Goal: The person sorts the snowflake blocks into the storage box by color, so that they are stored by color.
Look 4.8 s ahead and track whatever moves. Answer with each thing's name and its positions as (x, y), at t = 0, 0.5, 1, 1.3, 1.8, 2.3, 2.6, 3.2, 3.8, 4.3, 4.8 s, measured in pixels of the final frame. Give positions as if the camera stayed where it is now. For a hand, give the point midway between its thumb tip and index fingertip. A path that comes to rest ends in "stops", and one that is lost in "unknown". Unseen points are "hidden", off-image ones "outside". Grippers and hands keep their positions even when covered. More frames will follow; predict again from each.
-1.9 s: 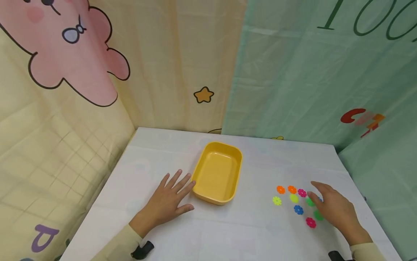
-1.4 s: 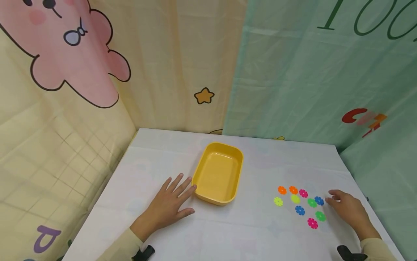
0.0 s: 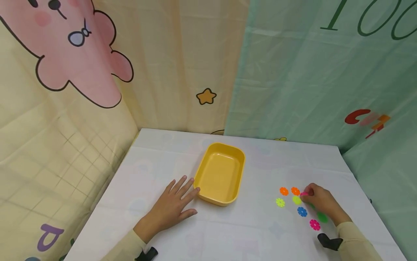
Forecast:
pink snowflake block: (304, 194) (282, 172) (255, 154) (245, 151) (226, 151) (215, 159) stops
right hand: (304, 197) (283, 169) (256, 151) (246, 148) (226, 149) (216, 156) (216, 159) (217, 159) (219, 153) (247, 155) (296, 180)

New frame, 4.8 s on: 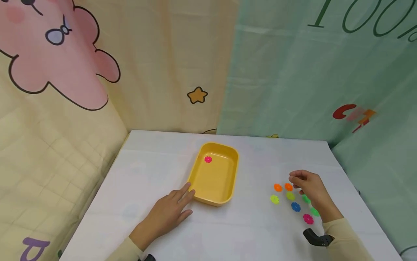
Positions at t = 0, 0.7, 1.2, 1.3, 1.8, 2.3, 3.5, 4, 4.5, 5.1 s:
pink snowflake block: (308, 219) (308, 219) (308, 219) (308, 219) (308, 219) (308, 219) (307, 218) (295, 207) (276, 176) (257, 159)
left hand: (191, 204) (191, 198) (187, 196) stops
right hand: (289, 177) (317, 209) (321, 210) (321, 210) (317, 210) (314, 210) (305, 221) (294, 203) (275, 173) (257, 155)

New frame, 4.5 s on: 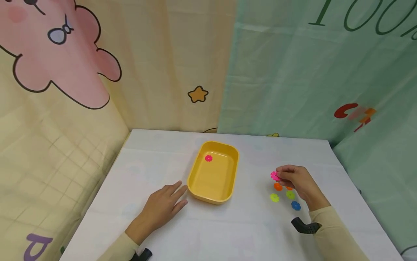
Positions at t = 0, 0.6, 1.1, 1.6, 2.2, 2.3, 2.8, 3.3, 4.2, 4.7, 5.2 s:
pink snowflake block: (276, 175) (257, 157) (240, 152) (224, 152) (217, 158) stops
right hand: (275, 172) (258, 155) (241, 148) (224, 149) (219, 155) (217, 155) (216, 157) (218, 154) (255, 152) (298, 168) (316, 186)

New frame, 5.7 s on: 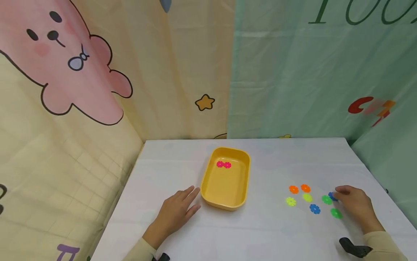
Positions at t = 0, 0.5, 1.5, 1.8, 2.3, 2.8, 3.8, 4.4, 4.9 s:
green snowflake block: (327, 199) (327, 199) (326, 199) (326, 199) (326, 201) (320, 192) (301, 171) (285, 165) (269, 160)
right hand: (337, 192) (336, 194) (326, 201) (327, 201) (328, 201) (323, 188) (303, 167) (285, 161) (269, 156)

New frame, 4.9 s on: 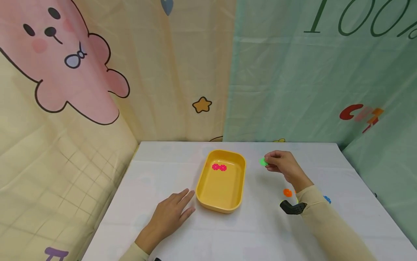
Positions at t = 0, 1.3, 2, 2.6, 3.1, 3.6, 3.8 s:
green snowflake block: (264, 162) (218, 163) (213, 173) stops
right hand: (264, 159) (219, 161) (214, 171) (214, 172) (219, 167) (243, 163) (253, 165)

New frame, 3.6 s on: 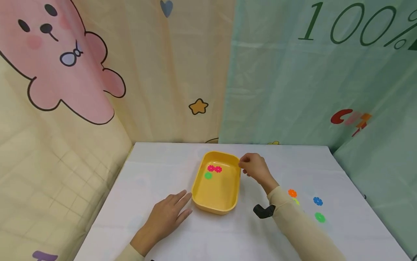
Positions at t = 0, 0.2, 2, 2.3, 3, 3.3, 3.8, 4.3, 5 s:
green snowflake block: (320, 217) (320, 217) (320, 217) (320, 217) (319, 215) (317, 216) (308, 205) (297, 194) (276, 185)
right hand: (239, 165) (249, 166) (328, 216) unknown

